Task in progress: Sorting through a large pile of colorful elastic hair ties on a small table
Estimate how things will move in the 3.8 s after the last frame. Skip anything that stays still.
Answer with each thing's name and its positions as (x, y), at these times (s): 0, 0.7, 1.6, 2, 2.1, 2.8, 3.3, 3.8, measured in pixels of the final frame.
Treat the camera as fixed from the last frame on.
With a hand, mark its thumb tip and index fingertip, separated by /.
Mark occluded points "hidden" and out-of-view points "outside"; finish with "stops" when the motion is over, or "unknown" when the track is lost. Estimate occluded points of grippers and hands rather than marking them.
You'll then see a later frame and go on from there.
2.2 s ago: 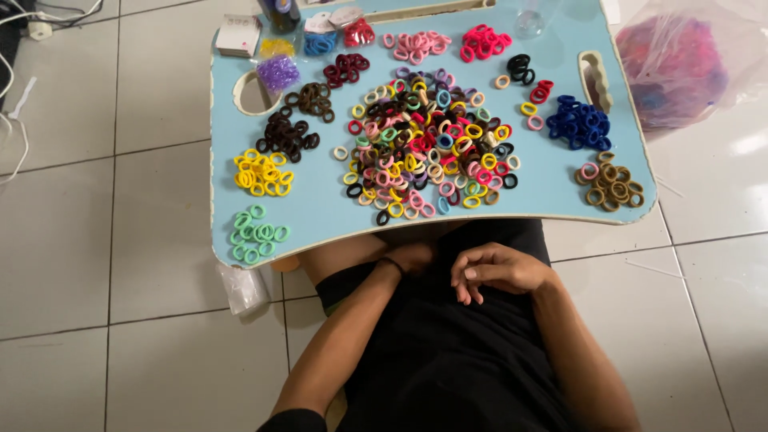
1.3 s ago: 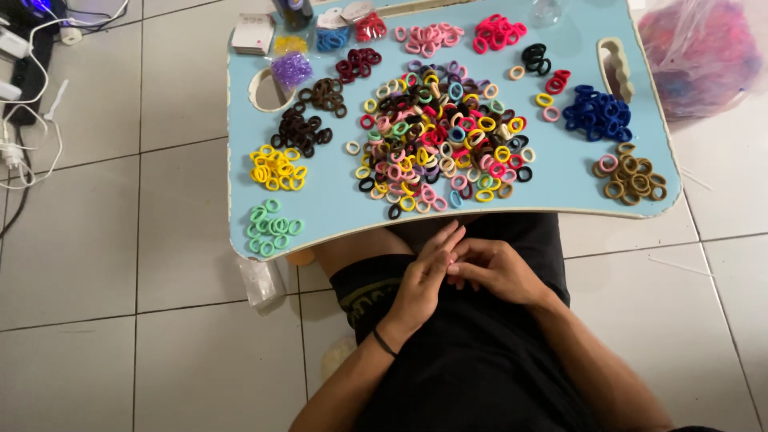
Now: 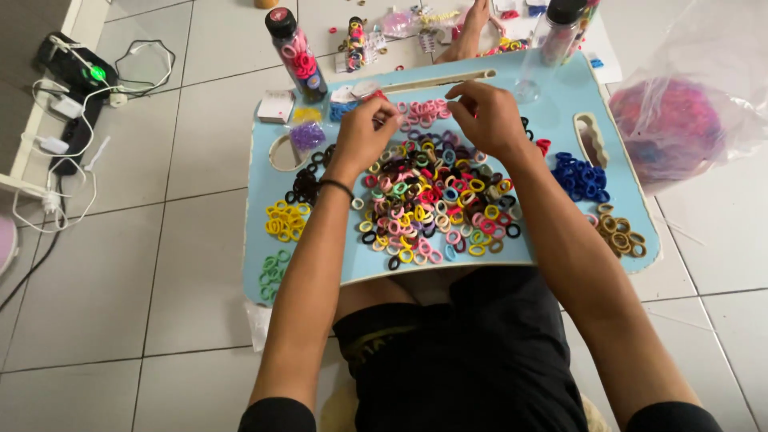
cream white hair tie: hidden hidden hidden hidden hidden (390, 146) (314, 114) (380, 131)
left hand: (402, 117)/(400, 119) (381, 133)/(386, 135) (392, 146)/(397, 140) (376, 145)/(398, 136) (373, 148)/(398, 137) (386, 148)/(387, 142) (310, 123)/(307, 113) (376, 132)/(379, 127)
right hand: (450, 102)/(448, 100) (455, 139)/(457, 135) (453, 110)/(445, 105) (447, 130)/(433, 125) (449, 130)/(433, 123) (451, 122)/(439, 117) (455, 116)/(442, 111) (452, 115)/(442, 107)

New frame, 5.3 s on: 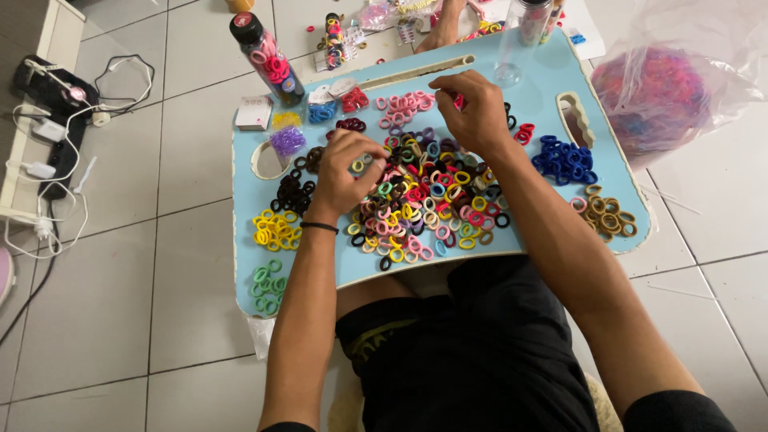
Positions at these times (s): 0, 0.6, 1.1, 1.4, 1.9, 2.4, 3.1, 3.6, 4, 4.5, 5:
black hair tie: hidden hidden hidden hidden hidden hidden hidden (372, 154) (379, 146) (467, 98) (486, 110)
left hand: (382, 160)/(385, 160) (411, 187)/(407, 181) (404, 170)/(406, 156) (406, 169)/(406, 163) (377, 145)/(381, 139) (385, 167)/(387, 162) (367, 165)/(372, 160) (367, 154)/(368, 149) (393, 148)/(383, 144) (375, 137)/(371, 137) (367, 137)/(366, 137)
right hand: (441, 91)/(431, 85) (440, 91)/(431, 86) (440, 92)/(430, 87) (439, 93)/(430, 88) (439, 93)/(429, 87) (438, 94)/(429, 88) (438, 94)/(430, 89) (434, 96)/(427, 91) (385, 148)/(383, 133) (464, 93)/(466, 86) (490, 102)/(491, 95)

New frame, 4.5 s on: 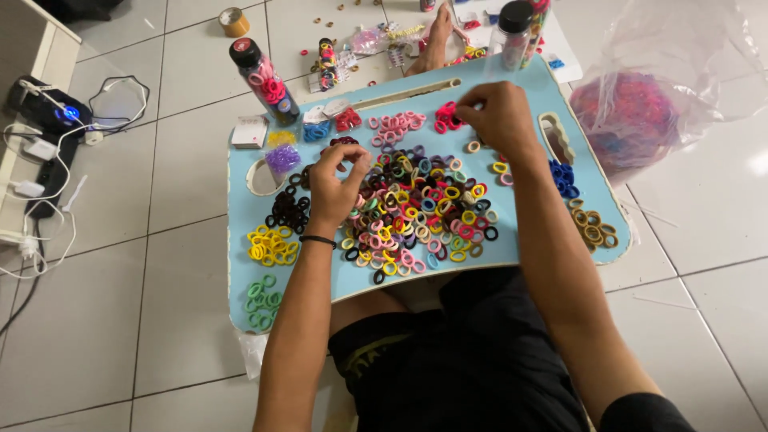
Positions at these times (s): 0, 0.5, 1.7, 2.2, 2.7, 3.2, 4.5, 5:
peach hair tie: (473, 146) (473, 146) (453, 153) (442, 139) (417, 145) (467, 89) (420, 160) hidden
black hair tie: (457, 118) (475, 129) hidden hidden hidden hidden hidden hidden
left hand: (370, 154)/(367, 154) (363, 155)/(361, 155) (383, 164)/(383, 161) (405, 166)/(405, 163) (415, 147)/(415, 138) (359, 144)/(361, 141) (340, 163)/(360, 150) (343, 163)/(367, 155)
right hand: (454, 113)/(456, 107) (479, 122)/(479, 115) (449, 156)/(465, 150) (441, 141)/(453, 132) (413, 149)/(416, 138) (467, 88)/(469, 85) (426, 163)/(420, 149) (421, 163)/(413, 156)

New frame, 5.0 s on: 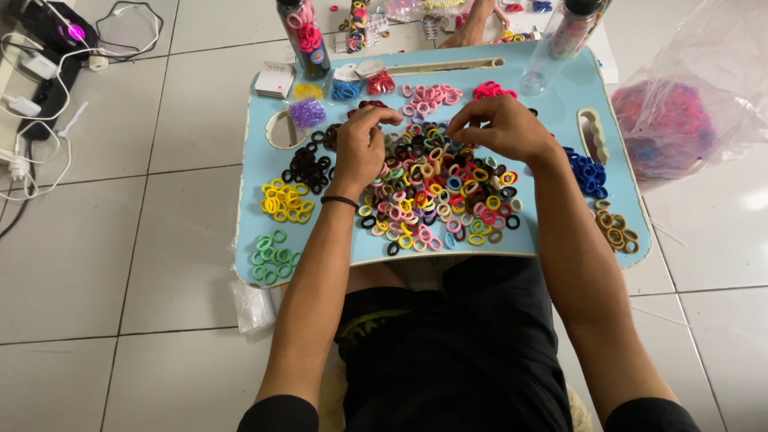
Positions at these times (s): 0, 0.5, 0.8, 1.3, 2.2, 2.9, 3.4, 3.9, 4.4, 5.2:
left hand: (374, 125)/(401, 120) (359, 111)/(373, 97) (351, 109)/(361, 97) (353, 108)/(361, 97) (412, 132)/(424, 119) (390, 117)/(405, 102) (355, 102)/(374, 97) stops
right hand: (455, 137)/(448, 128) (391, 163)/(389, 157) (382, 177)/(391, 169) (399, 205)/(407, 201) (447, 109)/(448, 99) (461, 123)/(450, 118) (397, 212)/(395, 204) (394, 204)/(399, 205) (394, 219)/(407, 217) (409, 214)/(412, 210)

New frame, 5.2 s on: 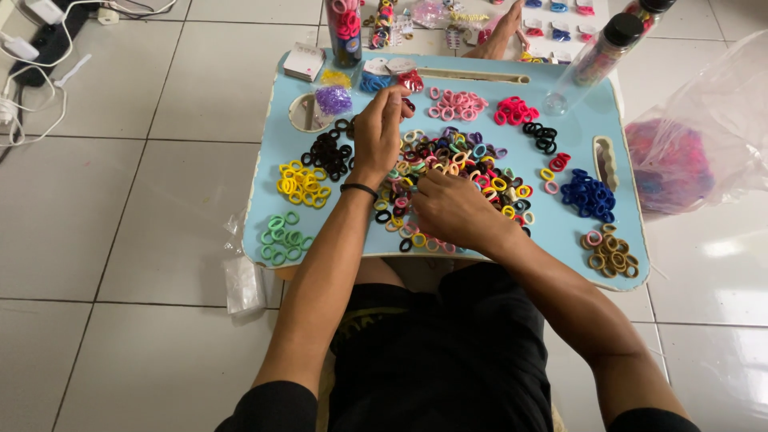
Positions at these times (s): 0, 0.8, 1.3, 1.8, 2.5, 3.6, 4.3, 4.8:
right hand: (423, 213)/(427, 209) (414, 234)/(425, 227) (427, 206)/(438, 197) (415, 221)/(417, 218) (455, 145)/(453, 140) (439, 197)/(435, 198) (432, 214)/(444, 216) (439, 213)/(436, 211)

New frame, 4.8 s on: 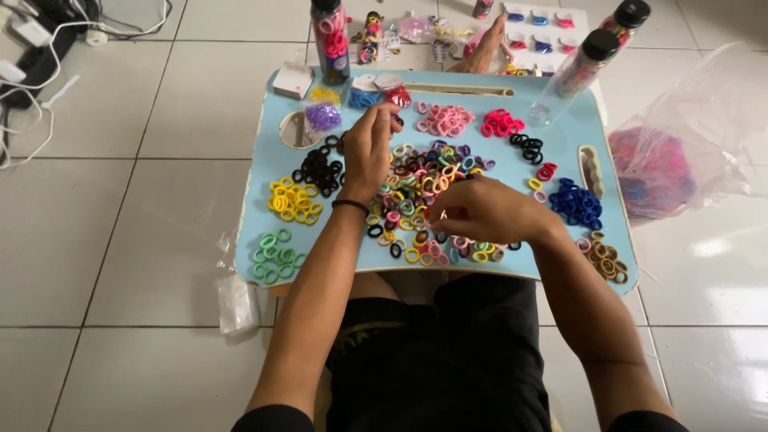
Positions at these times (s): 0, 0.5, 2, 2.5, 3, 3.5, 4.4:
light pink hair tie: (428, 216) (458, 117) hidden hidden hidden hidden hidden
light pink hair tie: hidden hidden hidden (391, 200) (441, 116) (446, 111) hidden
right hand: (430, 225)/(427, 223) (461, 117)/(464, 113) (388, 210)/(394, 201) (393, 209)/(395, 201) (446, 119)/(445, 116) (449, 109)/(449, 105) (460, 210)/(453, 200)

